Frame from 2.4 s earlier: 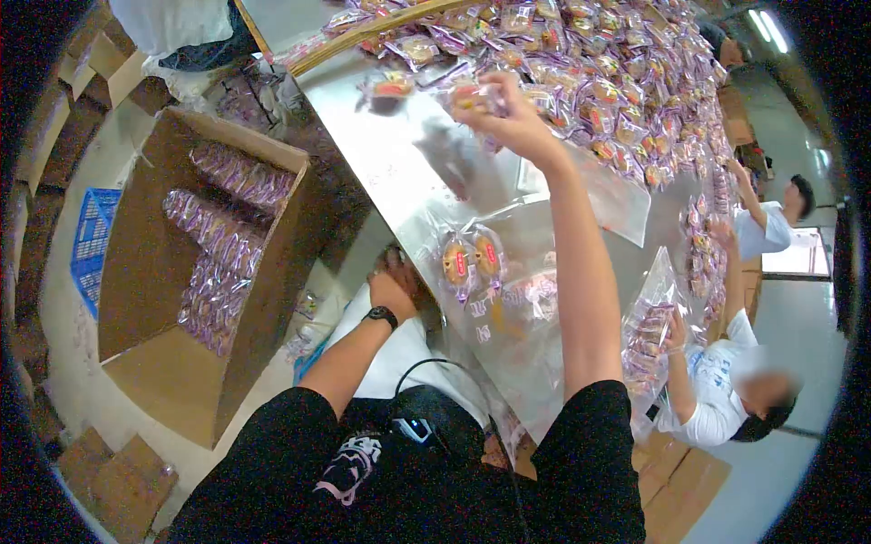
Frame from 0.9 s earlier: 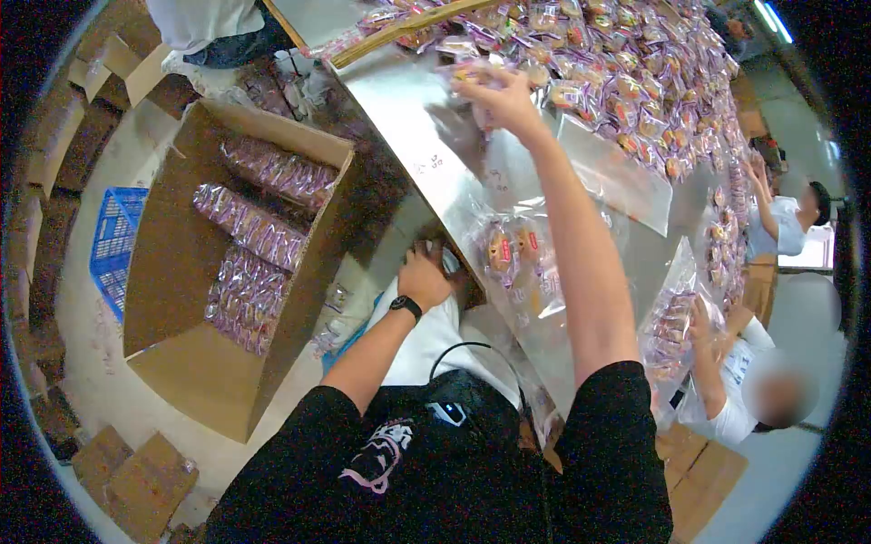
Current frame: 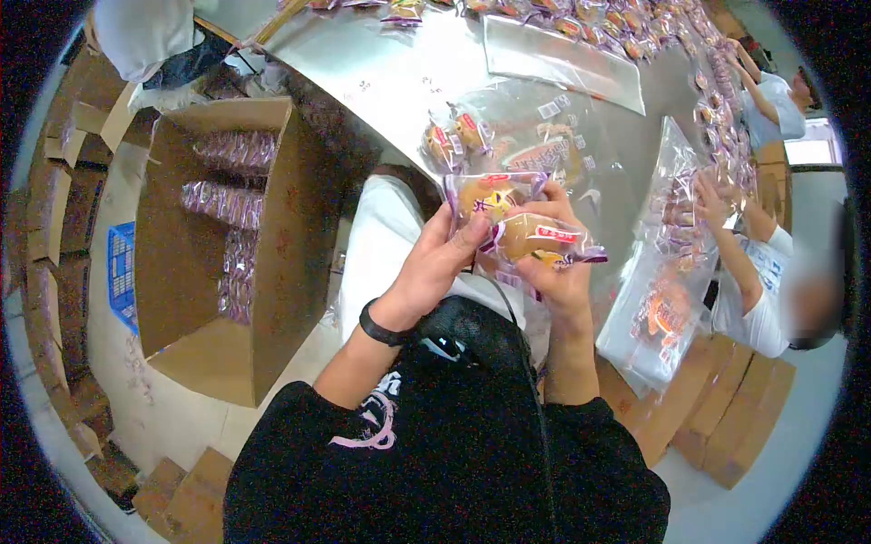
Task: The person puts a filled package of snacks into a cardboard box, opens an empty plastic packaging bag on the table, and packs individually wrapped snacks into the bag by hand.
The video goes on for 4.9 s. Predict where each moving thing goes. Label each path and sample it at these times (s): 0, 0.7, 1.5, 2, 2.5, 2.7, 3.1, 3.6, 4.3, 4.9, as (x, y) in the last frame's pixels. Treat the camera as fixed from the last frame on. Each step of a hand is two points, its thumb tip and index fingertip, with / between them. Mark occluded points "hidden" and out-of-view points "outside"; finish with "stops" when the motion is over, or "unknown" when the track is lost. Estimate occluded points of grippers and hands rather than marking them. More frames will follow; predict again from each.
bunch of purple-wrapped snack cakes: (517, 220) (574, 273) (556, 287) (523, 242) (517, 236) (523, 239) (575, 261) (577, 294) (590, 291) (597, 300)
left hand: (477, 217)/(484, 187) (495, 276)/(507, 185) (523, 275)/(537, 240) (514, 251)/(503, 189) (519, 257)/(498, 191) (537, 263)/(493, 191) (545, 283)/(522, 220) (581, 356)/(567, 224) (602, 325)/(572, 241) (594, 328)/(580, 257)
right hand: (506, 270)/(514, 213) (663, 315)/(642, 270) (581, 331)/(566, 282) (557, 285)/(585, 219) (549, 268)/(572, 229) (522, 301)/(556, 251) (528, 300)/(591, 276) (586, 341)/(589, 304) (593, 332)/(608, 317) (605, 328)/(633, 307)

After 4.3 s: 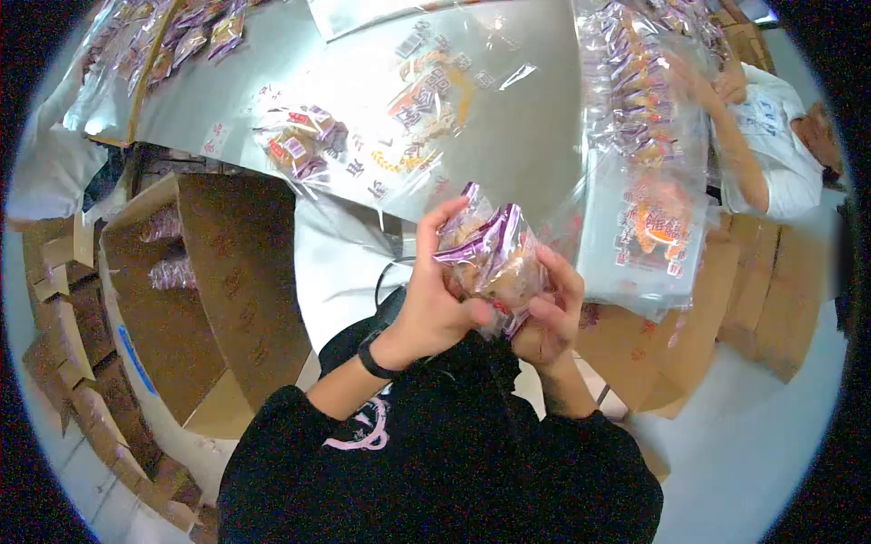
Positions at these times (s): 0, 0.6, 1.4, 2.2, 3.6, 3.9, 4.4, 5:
clear printed plastic packaging bag: (422, 102) (422, 102) (422, 102) (419, 119) (395, 100) (428, 124) (414, 117) (418, 108)
bunch of purple-wrapped snack cakes: (490, 258) (518, 260) (545, 290) (585, 266) (367, 77) (381, 76) (356, 101) (343, 70)
left hand: (508, 308)/(453, 198) (523, 298)/(479, 211) (541, 325)/(522, 257) (468, 224)/(468, 199) (446, 167)/(434, 132) (304, 160)/(249, 152) (294, 123)/(247, 98) (302, 93)/(278, 65)
right hand: (517, 307)/(528, 285) (536, 296)/(578, 253) (551, 326)/(588, 248) (570, 297)/(617, 243) (353, 103)/(379, 44) (363, 102)/(396, 57) (337, 138)/(355, 88) (330, 109)/(348, 51)

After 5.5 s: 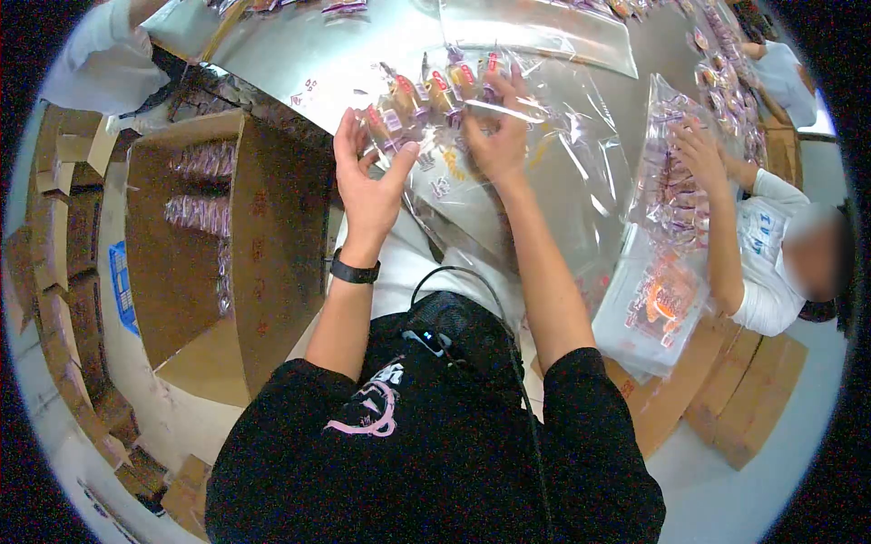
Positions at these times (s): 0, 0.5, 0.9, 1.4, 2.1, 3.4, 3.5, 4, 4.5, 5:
clear printed plastic packaging bag: (497, 147) (491, 147) (487, 145) (490, 147) (490, 144) (478, 151) stops
left hand: (409, 144)/(349, 112) (404, 147)/(352, 111) (388, 147)/(345, 113) (370, 140)/(342, 117) (380, 145)/(344, 121) (356, 141)/(336, 118) (353, 143)/(337, 121) (320, 89)/(315, 77) (328, 51)/(325, 50) (326, 52)/(322, 52)
right hand: (471, 110)/(494, 74) (491, 92)/(500, 68) (491, 94)/(515, 57) (402, 154)/(408, 136) (470, 140)/(495, 128) (477, 121)/(506, 82) (484, 122)/(512, 86) (544, 181)/(551, 164) (697, 114)/(724, 102) outside

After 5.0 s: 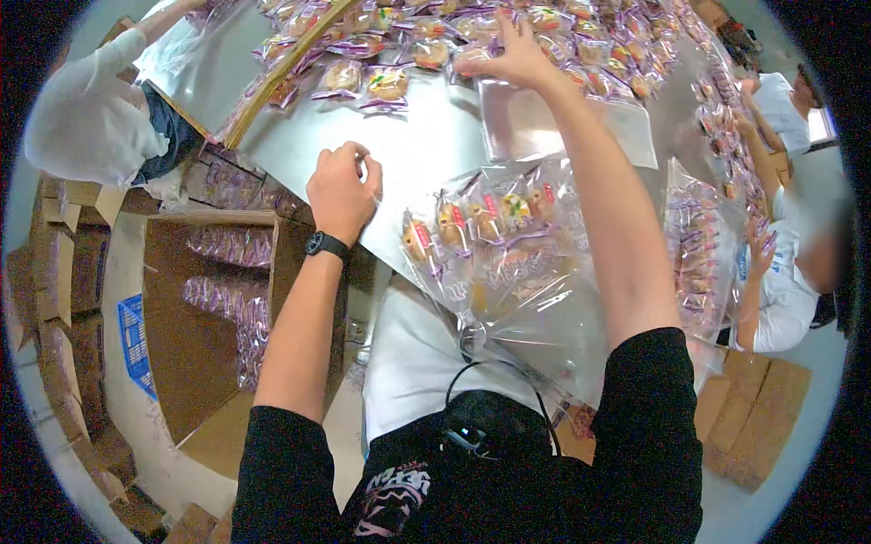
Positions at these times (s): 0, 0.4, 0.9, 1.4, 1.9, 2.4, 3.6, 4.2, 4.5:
clear printed plastic packaging bag: (510, 265) (510, 265) (510, 265) (510, 265) (510, 265) (538, 298) (518, 238) stops
bunch of purple-wrapped snack cakes: (479, 57) (495, 48) (597, 45) (682, 266) (655, 408) (558, 374) (489, 272) (490, 279) (491, 272)
left hand: (368, 160)/(363, 159) (369, 160)/(364, 160) (371, 160)/(361, 159) (370, 161)/(364, 162) (394, 248)/(372, 221) (493, 357)/(473, 348) (526, 390)/(528, 356) (513, 386)/(518, 358) (514, 388)/(517, 357)
right hand: (465, 72)/(498, 11) (482, 62)/(500, 8) (582, 57)/(614, 20) (693, 273)/(691, 248) (670, 427)/(664, 359) (571, 386)/(577, 332) (528, 240)/(533, 227) (545, 249)/(571, 229) (535, 223)/(561, 208)

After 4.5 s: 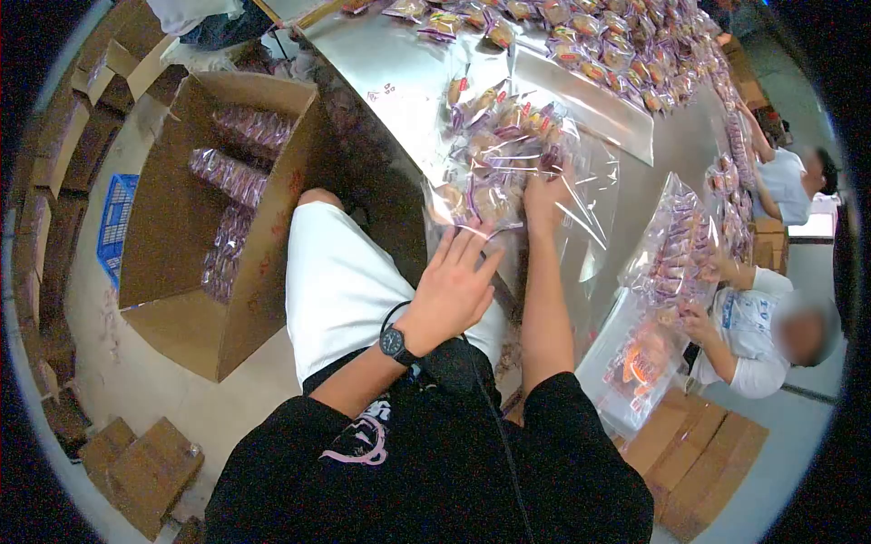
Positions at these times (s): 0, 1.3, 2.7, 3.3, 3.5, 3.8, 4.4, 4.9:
bunch of purple-wrapped snack cakes: (487, 193) (495, 182) (475, 193) (461, 202) (458, 207) (461, 211) (458, 207) (461, 202)
left hand: (490, 288)/(501, 248) (455, 225)/(446, 182) (458, 215)/(421, 179) (458, 221)/(433, 186) (462, 224)/(435, 186) (468, 228)/(441, 189) (465, 223)/(432, 187) (453, 214)/(428, 180)
right hand: (537, 156)/(561, 156) (545, 215)/(565, 201) (502, 191)/(522, 165) (553, 217)/(562, 209) (588, 215)/(586, 208) (597, 184)/(605, 186) (567, 176)/(581, 176) (460, 221)/(481, 186)

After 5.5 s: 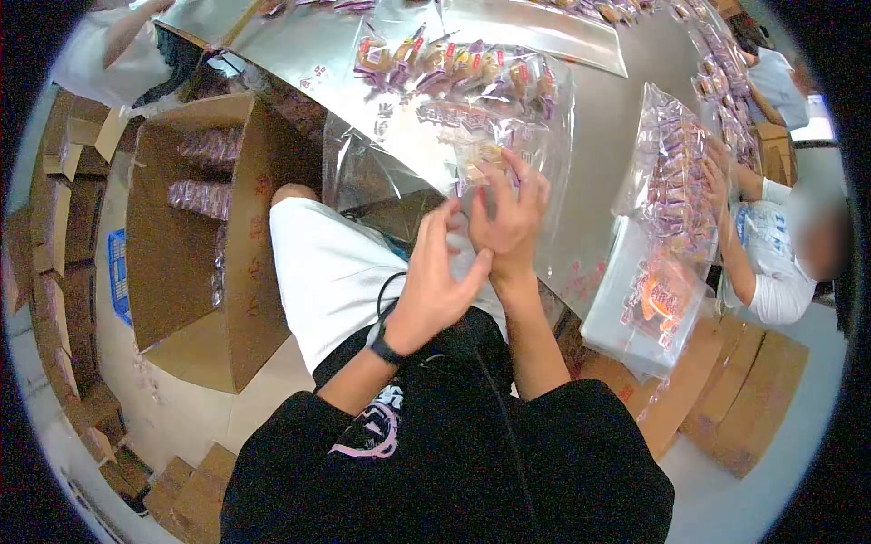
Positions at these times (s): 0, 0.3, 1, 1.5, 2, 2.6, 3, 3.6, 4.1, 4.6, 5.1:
clear printed plastic packaging bag: (449, 143) (452, 145) (476, 141) (474, 131) (478, 134) (484, 135) (476, 125) (492, 125) (492, 127) (486, 119) (476, 117)
bunch of purple-wrapped snack cakes: (487, 166) (485, 170) (528, 145) (526, 156) (547, 189) (562, 179) (563, 163) (579, 111) (566, 86) (553, 73) (551, 66)
left hand: (484, 255)/(471, 207) (491, 198)/(483, 151) (549, 169)/(518, 123) (517, 162)/(508, 122) (530, 179)/(543, 146) (559, 122)/(574, 102) (565, 118)/(561, 89) (557, 88)/(555, 73) (554, 97)/(575, 71) (559, 104)/(568, 73) (557, 85)/(566, 61)
right hand: (486, 189)/(486, 157) (505, 202)/(506, 174) (561, 200)/(575, 184) (581, 250)/(602, 242) (525, 222)/(566, 196) (551, 181)/(573, 166) (558, 162)/(563, 155) (563, 115)/(592, 110) (562, 100)/(574, 93) (602, 149)/(629, 143) (587, 159)/(589, 149)

